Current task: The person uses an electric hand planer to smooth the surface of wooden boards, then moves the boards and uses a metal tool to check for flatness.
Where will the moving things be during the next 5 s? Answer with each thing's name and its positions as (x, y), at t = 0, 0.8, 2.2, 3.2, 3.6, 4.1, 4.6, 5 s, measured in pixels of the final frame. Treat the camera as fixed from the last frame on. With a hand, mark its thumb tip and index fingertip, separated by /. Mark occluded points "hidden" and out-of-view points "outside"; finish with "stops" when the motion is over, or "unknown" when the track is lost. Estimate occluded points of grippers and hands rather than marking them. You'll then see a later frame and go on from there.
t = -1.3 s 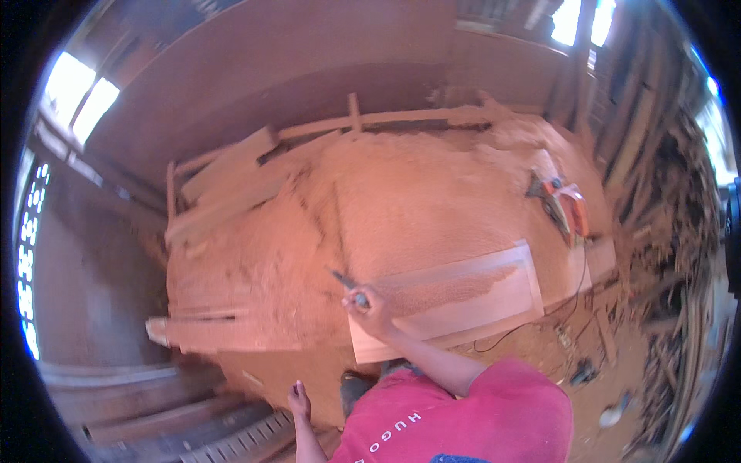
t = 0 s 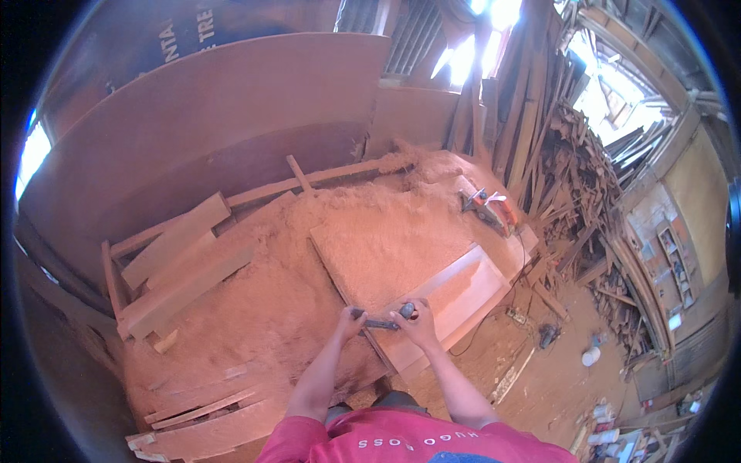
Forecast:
metal F-clamp: (384, 322) (276, 382) (284, 393) stops
wide planed wooden board: (440, 306) (441, 318) (463, 313) (474, 326) (419, 329) (385, 320) (377, 304) (381, 305)
left hand: (366, 313)/(363, 315) (249, 386)/(253, 391) (407, 357)/(409, 357) (438, 369)/(428, 379) (406, 393)/(407, 401) (407, 385)/(388, 379) (392, 370)/(382, 368) (399, 374)/(384, 372)
right hand: (399, 315)/(404, 298) (436, 351)/(431, 355) (492, 333)/(487, 336) (497, 367)/(494, 368) (460, 361)/(460, 360) (456, 355)/(454, 358) (448, 340)/(443, 342) (444, 351)/(436, 352)

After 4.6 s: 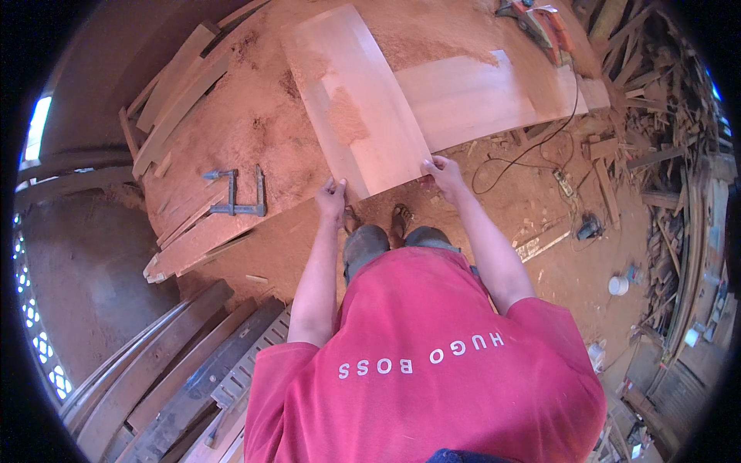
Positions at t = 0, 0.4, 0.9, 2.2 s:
left hand: (345, 181)/(338, 176) (347, 187)/(340, 183) (269, 201)/(274, 205) (220, 197)/(225, 199)
right hand: (425, 161)/(421, 162) (411, 173)/(405, 172) (433, 191)/(432, 193) (284, 223)/(300, 230)

